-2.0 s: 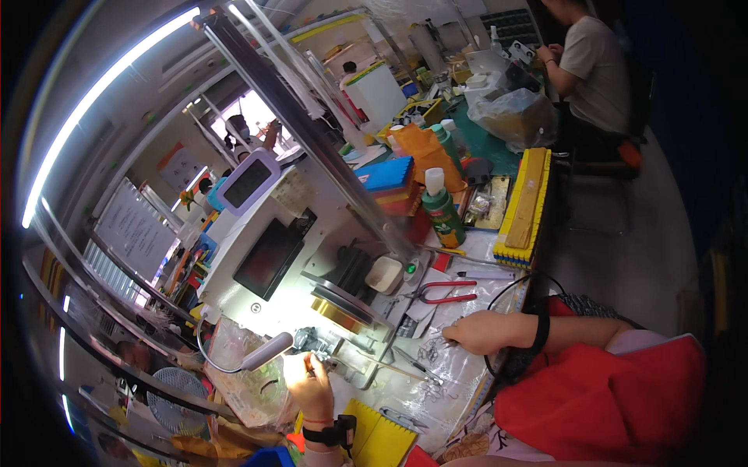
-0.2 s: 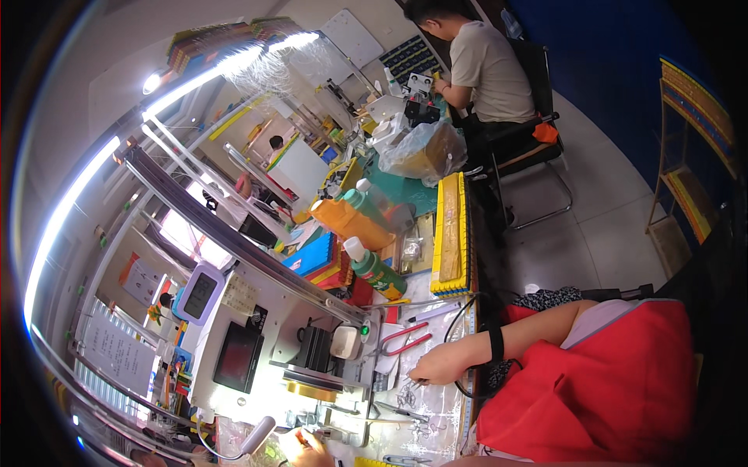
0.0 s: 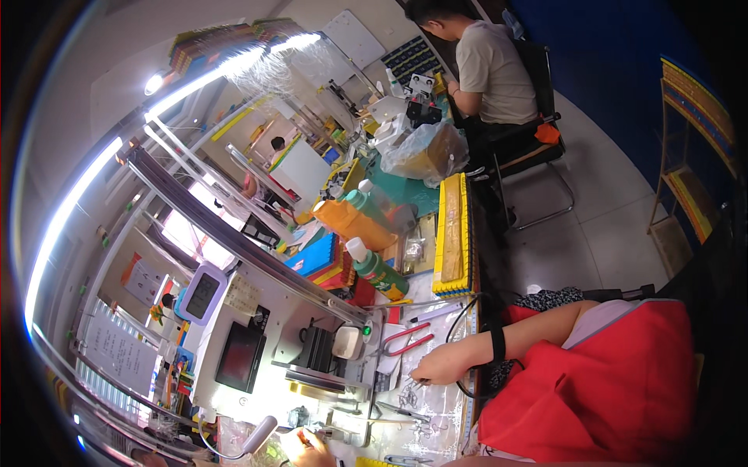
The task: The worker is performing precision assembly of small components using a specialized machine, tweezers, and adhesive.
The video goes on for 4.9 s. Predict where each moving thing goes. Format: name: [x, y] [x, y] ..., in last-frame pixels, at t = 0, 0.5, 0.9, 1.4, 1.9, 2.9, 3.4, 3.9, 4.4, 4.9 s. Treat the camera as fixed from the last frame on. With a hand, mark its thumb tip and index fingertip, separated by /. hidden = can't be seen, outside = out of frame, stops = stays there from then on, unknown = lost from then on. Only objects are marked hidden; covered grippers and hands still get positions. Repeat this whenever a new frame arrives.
light blue thread snips: hidden hidden hidden hidden [344, 431] [328, 425] [320, 421] [307, 411] [327, 411] [356, 395]
left hand: [324, 452]/[324, 456] [321, 439]/[320, 440] [320, 395]/[318, 396] [309, 396]/[310, 396] [305, 442]/[293, 428] [283, 442]/[272, 436] [246, 466]/[236, 461] [315, 436]/[308, 433] [328, 435]/[324, 434] [327, 433]/[322, 432]
right hand: [428, 384]/[427, 381] [428, 385]/[426, 381] [429, 385]/[429, 382] [399, 407]/[400, 403] [340, 432]/[352, 443] [322, 424]/[337, 434] [325, 430]/[327, 425] [309, 418]/[316, 420] [328, 421]/[333, 422] [335, 428]/[331, 425]

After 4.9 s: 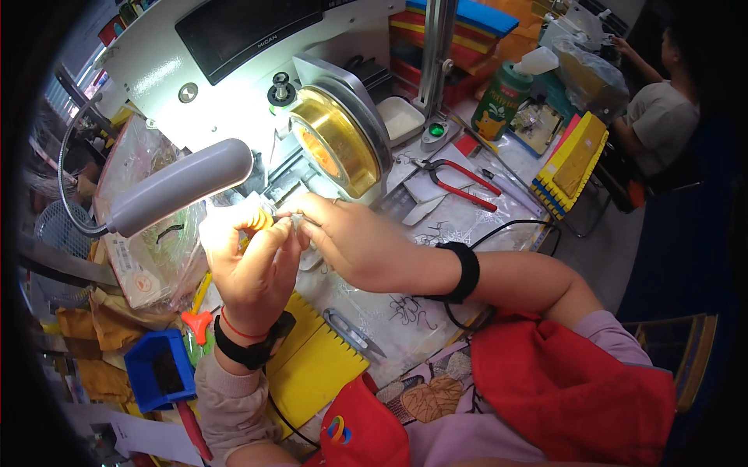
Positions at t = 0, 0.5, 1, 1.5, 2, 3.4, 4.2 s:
small white glue bottle: [538, 61] [538, 61] [555, 64] [403, 166] [422, 150] [533, 60] [533, 60]
light blue thread snips: [398, 208] [463, 217] [463, 217] [463, 217] [463, 217] [463, 217] hidden
left hand: [284, 229]/[284, 227] [278, 241]/[282, 239] [313, 245]/[315, 246] [306, 246]/[313, 237] [307, 245]/[313, 237] [337, 253]/[336, 256] [328, 245]/[328, 242]
right hand: [307, 232]/[300, 220] [442, 177]/[450, 133] [508, 56]/[526, 44] [362, 196]/[352, 182] [406, 158]/[369, 151] [422, 270]/[426, 249] [398, 245]/[405, 227]

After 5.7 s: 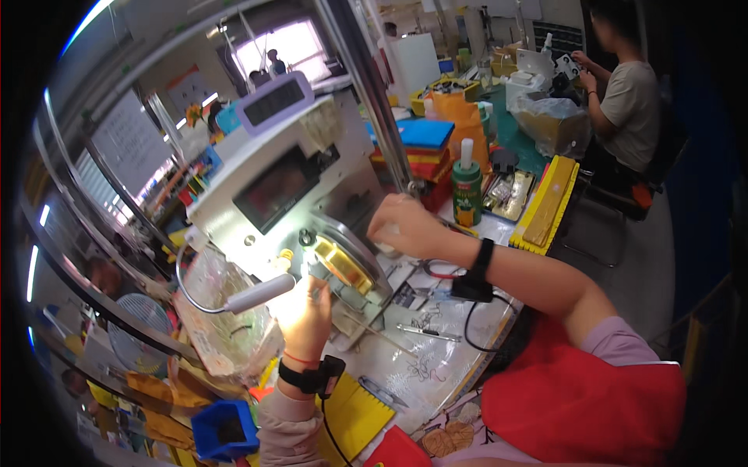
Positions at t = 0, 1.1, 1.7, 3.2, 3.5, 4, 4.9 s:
left hand: [331, 297]/[324, 296] [360, 278]/[365, 282] [377, 288]/[377, 291] [366, 296]/[371, 292] [363, 299]/[366, 294] [371, 319]/[379, 315] [594, 330]/[591, 324]
right hand: [380, 230]/[374, 222] [377, 277]/[381, 272] [387, 290]/[388, 284] outside outside [551, 168]/[547, 167] [602, 313]/[616, 317]

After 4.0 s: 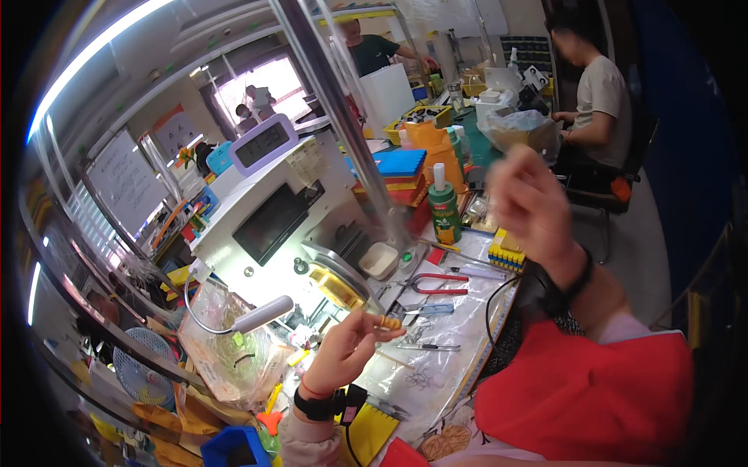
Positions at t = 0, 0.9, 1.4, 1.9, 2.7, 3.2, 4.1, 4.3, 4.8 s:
left hand: [370, 334]/[377, 329] [573, 314]/[570, 309] [563, 308]/[560, 296] [566, 308]/[567, 294] [515, 285]/[517, 249] [516, 284]/[520, 248] [521, 273]/[509, 241] [485, 302]/[479, 283] [391, 366]/[376, 351]
right hand: [512, 179]/[509, 178] [579, 298]/[592, 298] [573, 290]/[581, 287] [574, 304]/[575, 294] [547, 193]/[549, 194] [545, 196]/[548, 196] [528, 203]/[528, 206] [493, 294]/[492, 286] [380, 267]/[380, 260]

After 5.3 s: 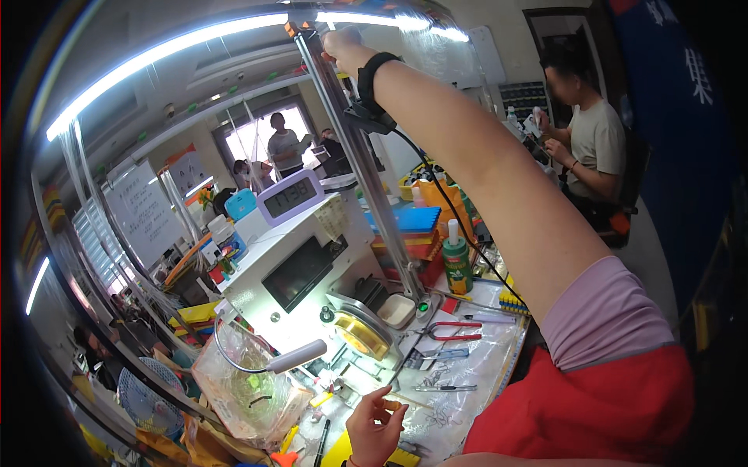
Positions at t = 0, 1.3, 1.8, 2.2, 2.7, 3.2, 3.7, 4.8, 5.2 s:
left hand: [399, 407]/[385, 389] [378, 410]/[374, 395] [375, 410]/[371, 394] [398, 403]/[398, 388] [425, 417]/[426, 407] [454, 434]/[439, 430] [434, 424]/[427, 425] [330, 394]/[309, 391] [316, 357]/[307, 355]
right hand: [316, 37]/[315, 43] [412, 270]/[408, 269] [407, 273]/[403, 275] [428, 265]/[425, 269] [470, 398]/[457, 397] [465, 422]/[453, 425] [451, 418]/[442, 419] [459, 377]/[463, 371] [405, 430]/[405, 419]

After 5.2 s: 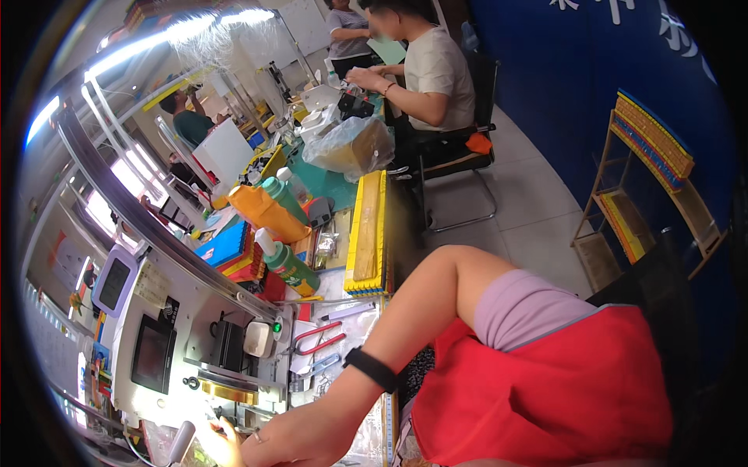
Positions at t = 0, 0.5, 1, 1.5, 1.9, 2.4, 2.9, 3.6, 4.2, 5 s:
left hand: [221, 419]/[216, 419] [202, 397]/[199, 394] outside/[216, 452] outside/[227, 448] [269, 466]/[241, 458] [254, 451]/[239, 441] [253, 452]/[225, 445] outside/[262, 464] [257, 423]/[217, 408] [236, 420]/[207, 403]
right hand: outside [254, 464]/[257, 458] [230, 423]/[233, 424] [228, 423]/[234, 425] [231, 425]/[236, 425] [228, 430]/[234, 428] [231, 437]/[237, 432] [232, 437]/[237, 430] [248, 309]/[253, 299] [223, 375]/[221, 377]

